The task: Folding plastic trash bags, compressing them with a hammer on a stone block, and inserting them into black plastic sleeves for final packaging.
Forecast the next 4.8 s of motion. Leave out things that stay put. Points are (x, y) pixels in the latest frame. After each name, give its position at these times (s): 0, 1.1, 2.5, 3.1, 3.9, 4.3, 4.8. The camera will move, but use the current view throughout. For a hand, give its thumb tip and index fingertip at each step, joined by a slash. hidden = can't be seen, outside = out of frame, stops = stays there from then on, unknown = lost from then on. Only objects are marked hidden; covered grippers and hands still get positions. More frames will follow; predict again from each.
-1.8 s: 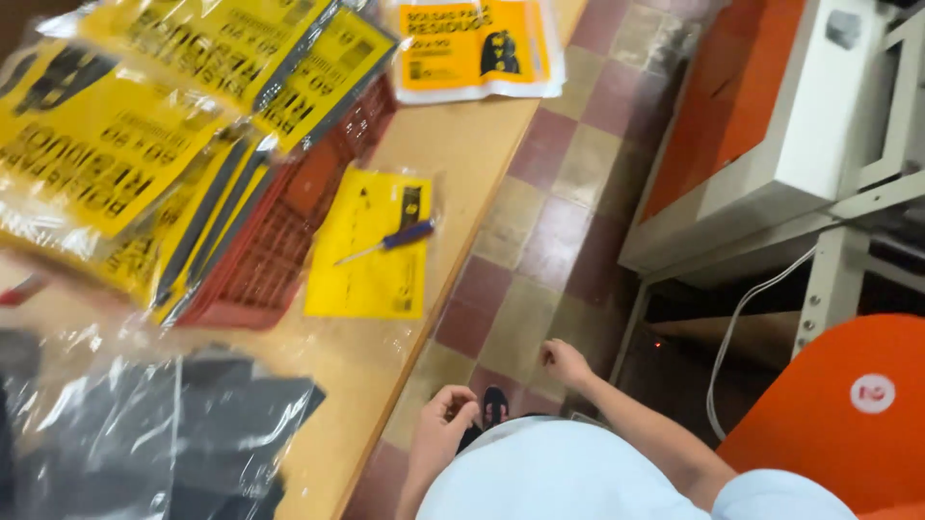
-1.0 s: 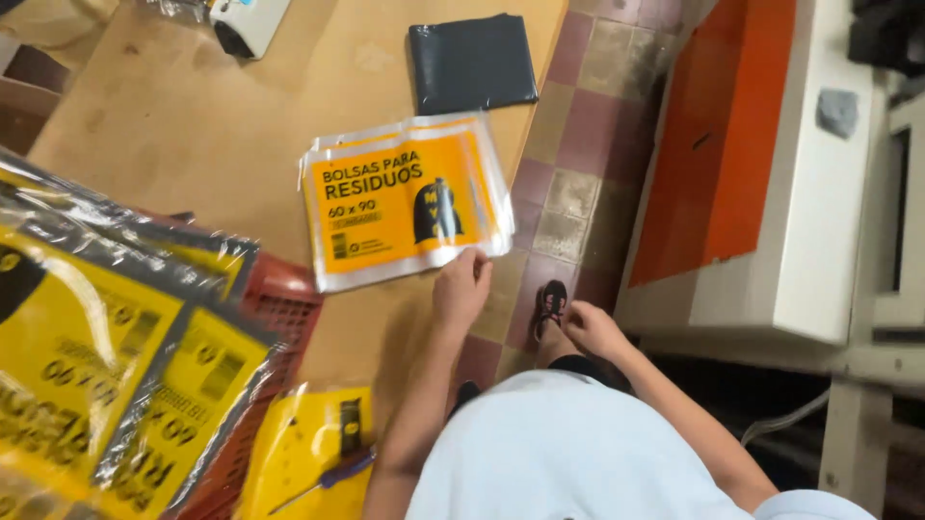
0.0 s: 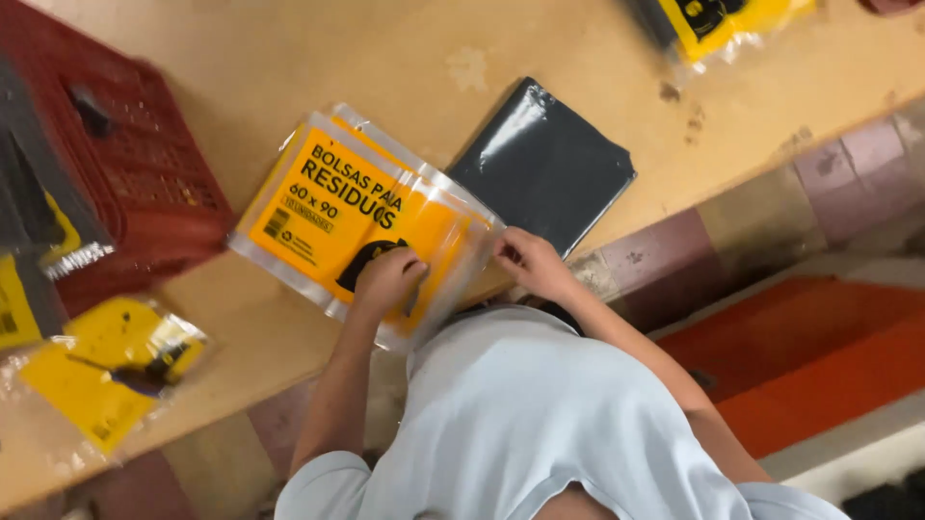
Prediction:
left hand: (426, 268)/(414, 274) (386, 240)/(381, 242) (332, 175)/(310, 169) (310, 163)/(316, 161) (322, 162)/(325, 160) (319, 162)/(326, 170) (321, 166)/(331, 171)
right hand: (498, 264)/(498, 257) (365, 166)/(364, 160) (343, 150)/(343, 146) (344, 156)/(342, 150) (340, 166)/(339, 150) (344, 173)/(352, 160) (378, 188)/(379, 169)

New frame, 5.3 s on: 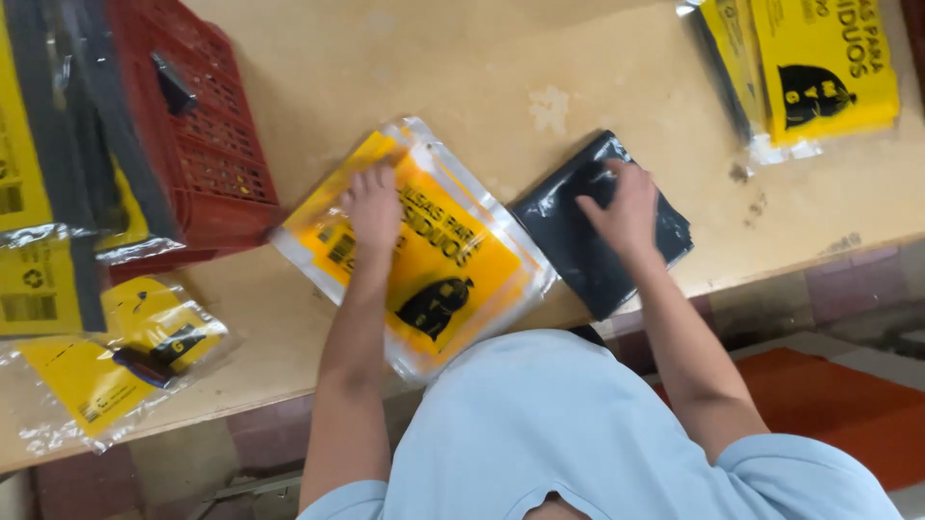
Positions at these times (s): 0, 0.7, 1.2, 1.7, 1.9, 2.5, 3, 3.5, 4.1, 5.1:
stack of orange printed sleeves: (415, 251) (386, 238) (386, 238) (386, 238) (386, 238) (386, 238) (386, 238) (397, 236) stops
folded black trash bags: (598, 224) (609, 228) (643, 231) (642, 218) (644, 212) (645, 205) (626, 205) (627, 180) (648, 206) (620, 234)
single yellow printed sleeve: hidden hidden hidden hidden hidden hidden hidden (393, 199) (407, 187) (527, 114)
left hand: (381, 181)/(383, 175) (574, 193)/(566, 162) (607, 169)/(598, 163) (608, 156)/(601, 157) (606, 159)/(600, 159) (612, 155)/(601, 156) (558, 211)/(549, 202) (483, 262)/(468, 267) (484, 180)/(482, 178) (595, 175)/(585, 171)
right hand: (580, 202)/(605, 168) (636, 227)/(652, 214) (672, 219)/(676, 183) (655, 197)/(646, 163) (658, 192)/(644, 172) (659, 185)/(643, 172) (644, 173)/(638, 148) (650, 162)/(664, 139) (683, 190)/(681, 171) (735, 83)/(755, 55)

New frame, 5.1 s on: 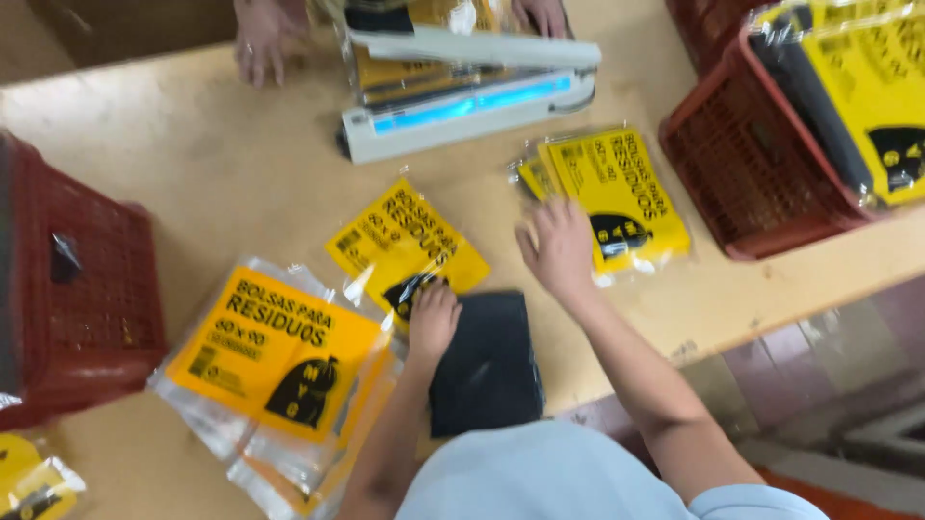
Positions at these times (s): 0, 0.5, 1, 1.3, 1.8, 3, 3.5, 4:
single yellow printed sleeve: (406, 257) (404, 253) (407, 258) (412, 261) (418, 253) (450, 243) stops
left hand: (461, 304)/(451, 301) (457, 303)/(450, 292) (470, 310)/(461, 309) (476, 314)/(469, 310) (489, 301)/(480, 280) (336, 254)/(386, 197) (318, 258)/(354, 200) (443, 239)/(434, 217)
right hand: (520, 236)/(526, 218) outside unknown

